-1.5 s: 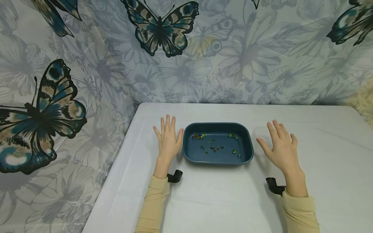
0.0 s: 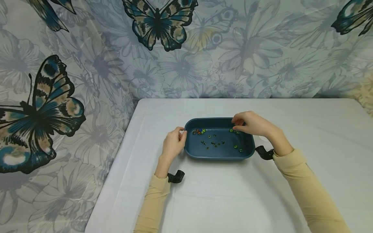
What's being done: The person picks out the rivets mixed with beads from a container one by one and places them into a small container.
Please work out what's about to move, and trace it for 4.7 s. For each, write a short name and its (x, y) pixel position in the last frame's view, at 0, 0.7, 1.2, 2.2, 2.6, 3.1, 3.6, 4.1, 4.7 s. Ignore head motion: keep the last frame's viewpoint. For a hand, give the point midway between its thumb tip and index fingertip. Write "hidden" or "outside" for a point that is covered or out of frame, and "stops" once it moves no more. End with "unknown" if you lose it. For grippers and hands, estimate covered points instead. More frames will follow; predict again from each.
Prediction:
right hand: (238, 127) (229, 129) (228, 132) (227, 138) (227, 140) (227, 142) stops

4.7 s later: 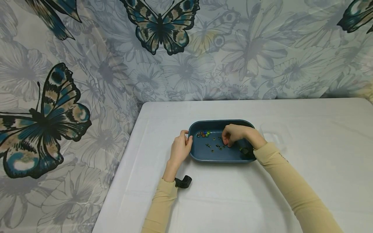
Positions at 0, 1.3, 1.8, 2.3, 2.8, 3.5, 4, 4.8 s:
small metal rivet: (227, 146) (228, 142) (230, 140) (235, 138) (240, 135) (248, 133) (256, 132) (264, 133)
right hand: (232, 146) (233, 142) (236, 139) (240, 137) (245, 135) (254, 132) (262, 131) (271, 132)

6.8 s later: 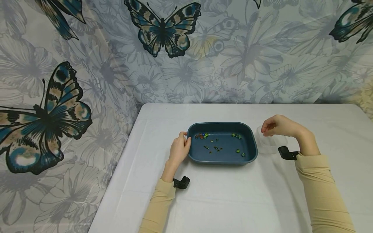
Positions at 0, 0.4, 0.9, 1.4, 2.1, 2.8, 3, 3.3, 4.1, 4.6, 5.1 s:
right hand: (269, 135) (268, 133) (264, 132) (260, 131) (255, 131) (248, 132) (246, 133) (243, 135) (236, 135) (233, 137) (230, 138)

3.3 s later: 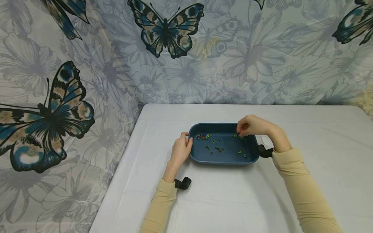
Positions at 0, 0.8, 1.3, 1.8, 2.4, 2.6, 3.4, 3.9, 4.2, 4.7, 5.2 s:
right hand: (245, 135) (238, 136) (234, 137) (231, 139) (230, 140) (229, 140) (225, 142) stops

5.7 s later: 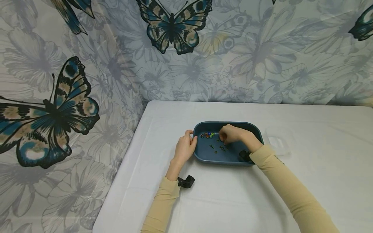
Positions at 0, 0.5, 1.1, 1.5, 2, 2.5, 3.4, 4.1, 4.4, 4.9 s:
small metal rivet: hidden hidden hidden hidden (225, 144) (230, 144) (238, 141) (245, 138) (248, 139) (253, 139)
right hand: (229, 143) (230, 143) (230, 144) (230, 144) (231, 145) (235, 143) (243, 140) (250, 138) (253, 138) (258, 138)

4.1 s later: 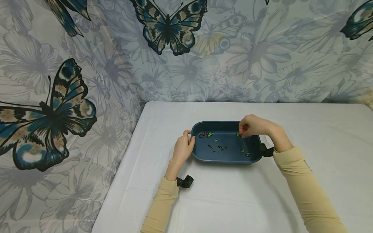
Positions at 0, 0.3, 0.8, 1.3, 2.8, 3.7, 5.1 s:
small metal rivet: (242, 137) (245, 138) (250, 138) (253, 137) (264, 137) (269, 135) (270, 135)
right hand: (248, 137) (251, 137) (255, 137) (259, 136) (270, 135) (275, 135) (277, 135)

